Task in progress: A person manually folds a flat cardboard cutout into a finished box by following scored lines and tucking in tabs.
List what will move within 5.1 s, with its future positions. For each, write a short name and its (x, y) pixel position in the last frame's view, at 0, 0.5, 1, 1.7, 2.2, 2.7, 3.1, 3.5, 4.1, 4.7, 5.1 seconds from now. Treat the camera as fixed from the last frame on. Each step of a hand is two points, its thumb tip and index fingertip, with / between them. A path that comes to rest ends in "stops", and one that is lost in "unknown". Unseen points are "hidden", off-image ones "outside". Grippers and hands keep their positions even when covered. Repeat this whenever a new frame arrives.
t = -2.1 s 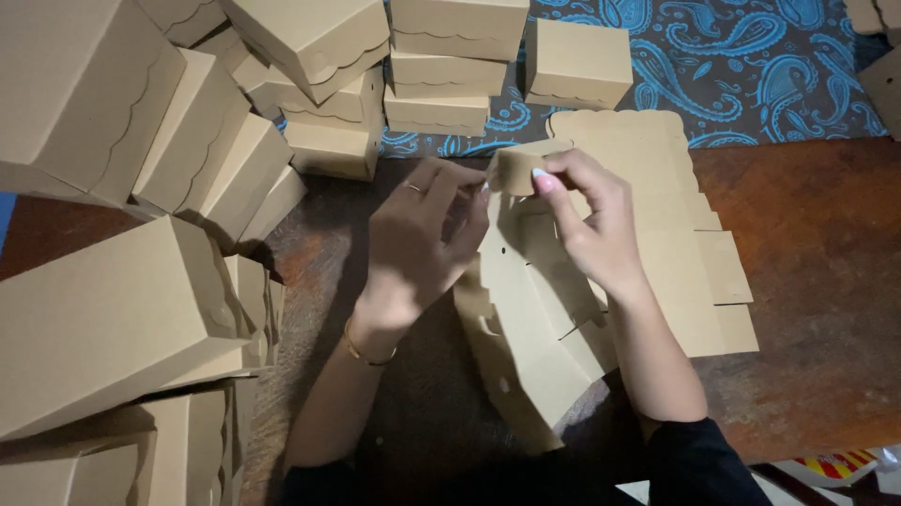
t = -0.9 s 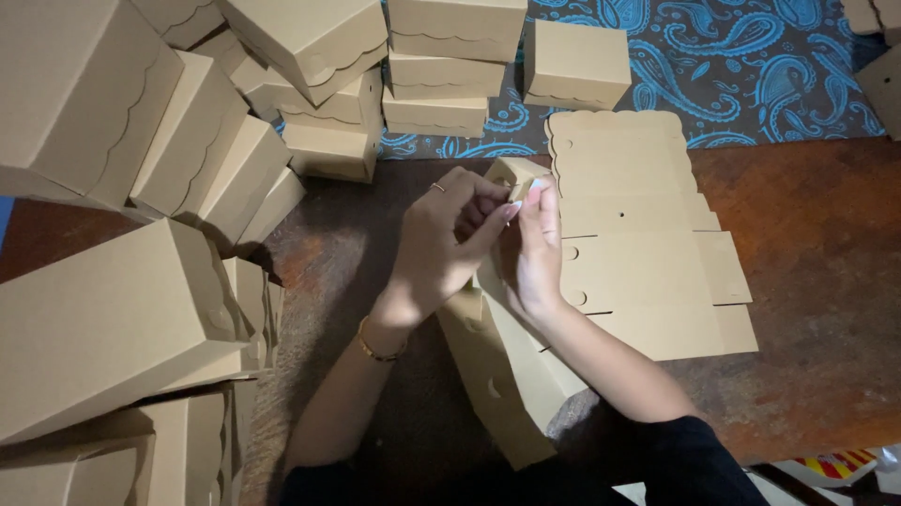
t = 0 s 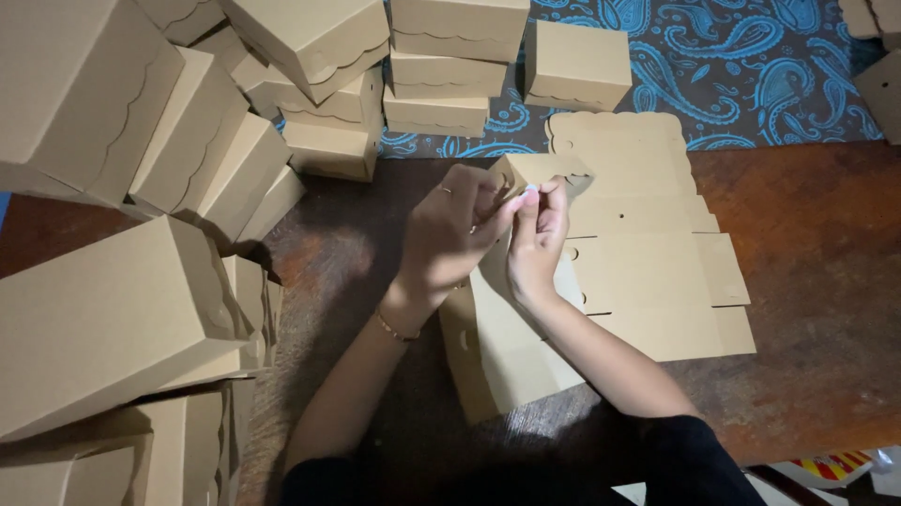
brown cardboard box blank with scalloped lid: (510, 295) (516, 285) (503, 276) (513, 290) (485, 308) (485, 286) (462, 263) (458, 257) (457, 255) (462, 258) (467, 261)
left hand: (509, 199)/(491, 189) (493, 184)/(475, 191) (430, 166)/(418, 175) (490, 240)/(468, 206) (525, 256)/(498, 218) (505, 240)/(505, 188) (511, 238)/(511, 209) (502, 251)/(507, 227) (504, 258)/(512, 237) (528, 304)/(521, 256) (519, 333)/(520, 286)
right hand: (533, 194)/(528, 196) (500, 191)/(502, 190) (520, 176)/(509, 155) (551, 249)/(572, 242) (517, 305)/(517, 274) (573, 273)/(571, 284) (559, 240)/(552, 250) (533, 239)/(524, 245) (528, 247)/(521, 251) (520, 244)/(517, 257) (517, 243)/(535, 258)

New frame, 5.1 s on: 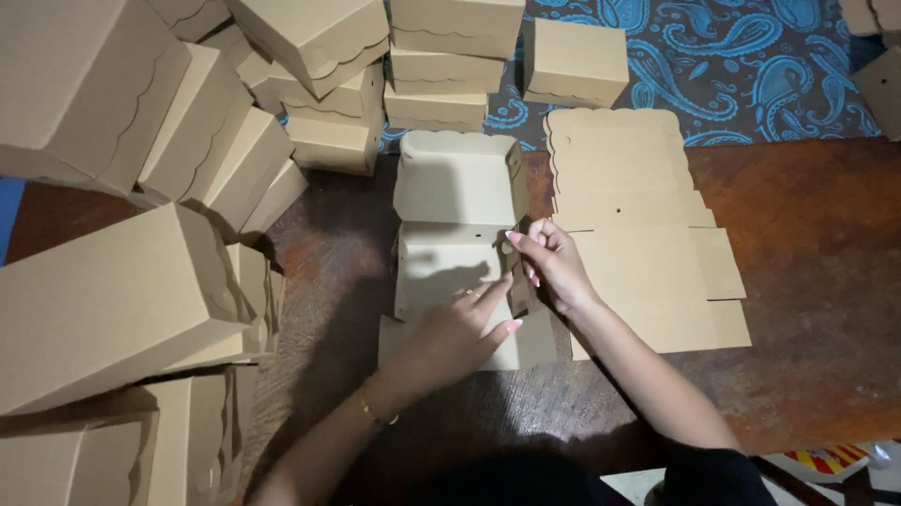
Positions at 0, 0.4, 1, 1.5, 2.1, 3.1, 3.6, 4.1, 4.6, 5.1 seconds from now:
brown cardboard box blank with scalloped lid: (462, 250) (461, 250) (460, 257) (467, 251) (477, 253) (495, 253) (487, 259) (488, 262) stops
left hand: (510, 319)/(512, 273) (409, 253)/(379, 256) (408, 259)/(390, 247) (399, 266)/(393, 252) (406, 285)/(400, 263) (425, 279)/(425, 281) (421, 282)/(428, 288) (429, 285)/(435, 294) (437, 288)/(431, 280) (434, 278)/(417, 285)
right hand: (512, 234)/(529, 249) (518, 224)/(531, 234) (382, 226)/(398, 225) (395, 221)/(410, 208) (416, 210)/(410, 206) (449, 271)/(453, 263) (447, 267)/(437, 280) (449, 273)/(443, 297) (443, 280)/(439, 302) (447, 272)/(444, 287)

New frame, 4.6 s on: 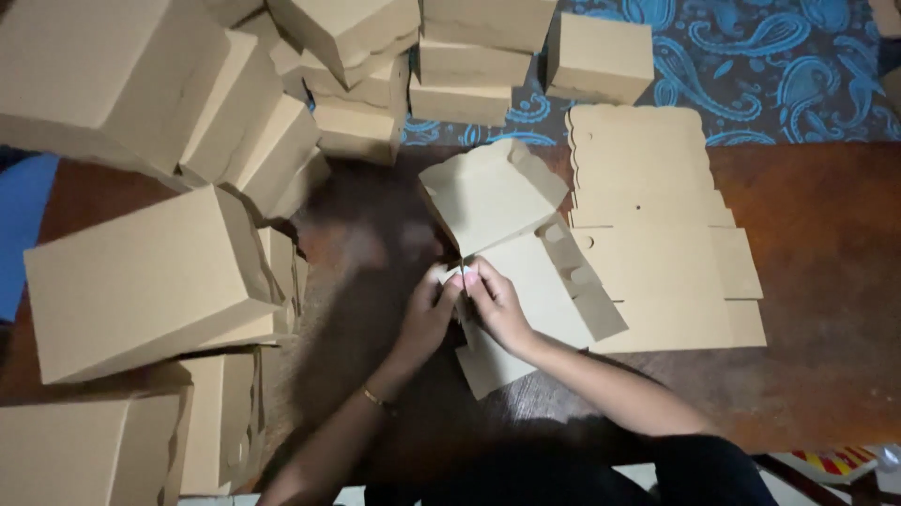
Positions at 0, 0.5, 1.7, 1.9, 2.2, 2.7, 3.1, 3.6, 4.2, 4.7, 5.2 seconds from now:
brown cardboard box blank with scalloped lid: (510, 253) (515, 256) (474, 256) (477, 251) (469, 246) (482, 234) (483, 225) (489, 229) (511, 213) (534, 216) (553, 227)
left hand: (461, 274)/(452, 267) (459, 264)/(440, 271) (426, 259)/(404, 261) (488, 311)/(470, 294) (548, 371)/(523, 355) (516, 338)/(501, 351) (507, 303)/(488, 299) (508, 312)/(503, 323) (497, 310)/(494, 300) (490, 320)/(504, 279) (496, 312)/(499, 300)
right hand: (469, 266)/(464, 287) (471, 259)/(469, 273) (568, 294)/(571, 281) (548, 306)/(562, 282) (532, 294)/(536, 307) (553, 285)/(550, 296) (535, 322)/(523, 325) (538, 333)/(526, 332) (520, 332)/(516, 326) (515, 334)/(512, 332) (519, 327)/(512, 320)

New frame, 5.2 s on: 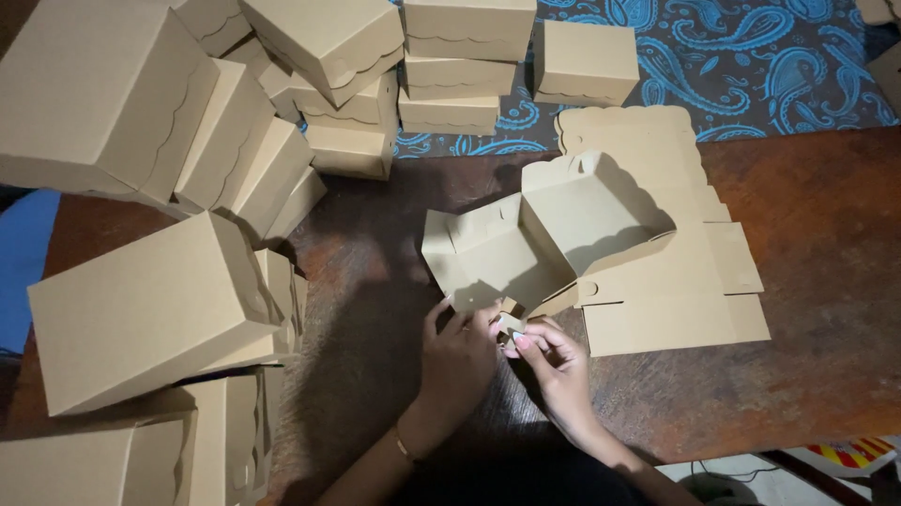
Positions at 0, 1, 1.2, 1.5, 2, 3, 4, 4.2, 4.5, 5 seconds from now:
brown cardboard box blank with scalloped lid: (545, 239) (543, 243) (544, 246) (545, 249) (543, 253) (529, 257) (536, 254) (527, 252) (537, 252) (540, 243)
left hand: (494, 326)/(496, 314) (489, 327)/(508, 302) (490, 327)/(507, 305) (493, 325)/(509, 306) (498, 327)/(506, 317) (493, 321)/(505, 300) (498, 337)/(518, 319) (503, 329)/(512, 308) (496, 323)/(505, 304) (495, 334)/(504, 293)
right hand: (517, 339)/(510, 333) (517, 339)/(517, 340) (518, 342)/(515, 346) (523, 336)/(515, 348) (515, 340)/(511, 358) (513, 343)/(508, 358) (520, 340)/(516, 358) (527, 334)/(522, 349) (519, 342)/(513, 338) (522, 333)/(517, 339)

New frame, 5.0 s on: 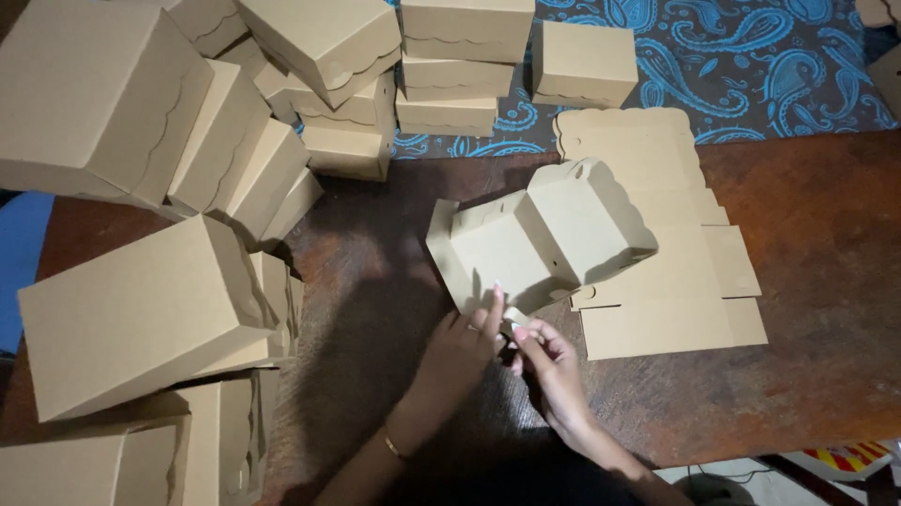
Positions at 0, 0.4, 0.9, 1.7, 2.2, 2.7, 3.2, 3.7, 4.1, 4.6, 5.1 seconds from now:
brown cardboard box blank with scalloped lid: (538, 245) (518, 251) (496, 254) (493, 246) (497, 247) (500, 253) (498, 249) (500, 248) (500, 245) (490, 246) (489, 242)
left hand: (493, 336)/(502, 295) (522, 345)/(521, 316) (517, 345)/(524, 318) (508, 339)/(514, 317) (506, 339)/(515, 320) (512, 350)/(529, 328) (511, 349)/(524, 321) (514, 347)/(523, 326) (506, 345)/(518, 324) (505, 341)/(519, 326) (525, 349)/(518, 324)
right hand: (520, 335)/(514, 341) (533, 333)/(543, 347) (548, 336)/(530, 347) (541, 337)/(528, 347) (532, 339)/(523, 352) (531, 338)/(534, 347) (527, 339)/(528, 349) (528, 333)/(533, 345) (535, 329)/(520, 346) (529, 332)/(526, 334) (532, 328)/(514, 332)

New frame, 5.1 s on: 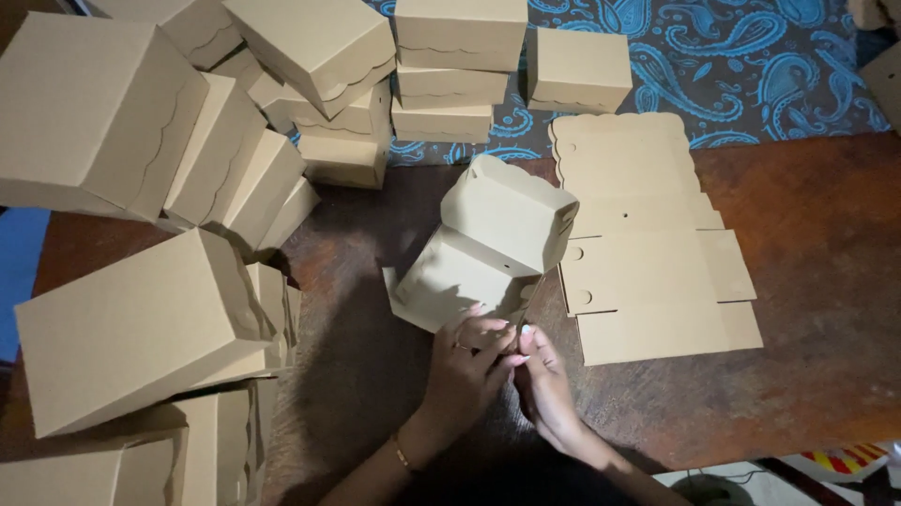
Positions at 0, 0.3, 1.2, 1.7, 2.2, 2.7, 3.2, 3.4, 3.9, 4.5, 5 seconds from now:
brown cardboard box blank with scalloped lid: (484, 250) (482, 246) (520, 294) (511, 370) (493, 257) (463, 248) (468, 230) (475, 245) (475, 229) (467, 225) (453, 225)
left hand: (521, 357)/(513, 332) (498, 343)/(495, 332) (458, 356)/(460, 354) (440, 330)/(452, 319) (503, 242)/(493, 216) (472, 198)/(454, 178) (420, 188)/(411, 165) (413, 190)/(408, 168) (489, 203)/(486, 182) (486, 208)/(488, 181) (493, 209)/(507, 181)
right hand: (528, 335)/(510, 339) (572, 330)/(543, 347) (737, 270)/(693, 281) (539, 301)/(550, 279) (552, 206)/(549, 174) (502, 211)/(488, 192) (510, 208)/(508, 204) (520, 204)/(521, 212) (528, 204)/(530, 205) (522, 205)/(525, 217) (508, 207)/(531, 189)

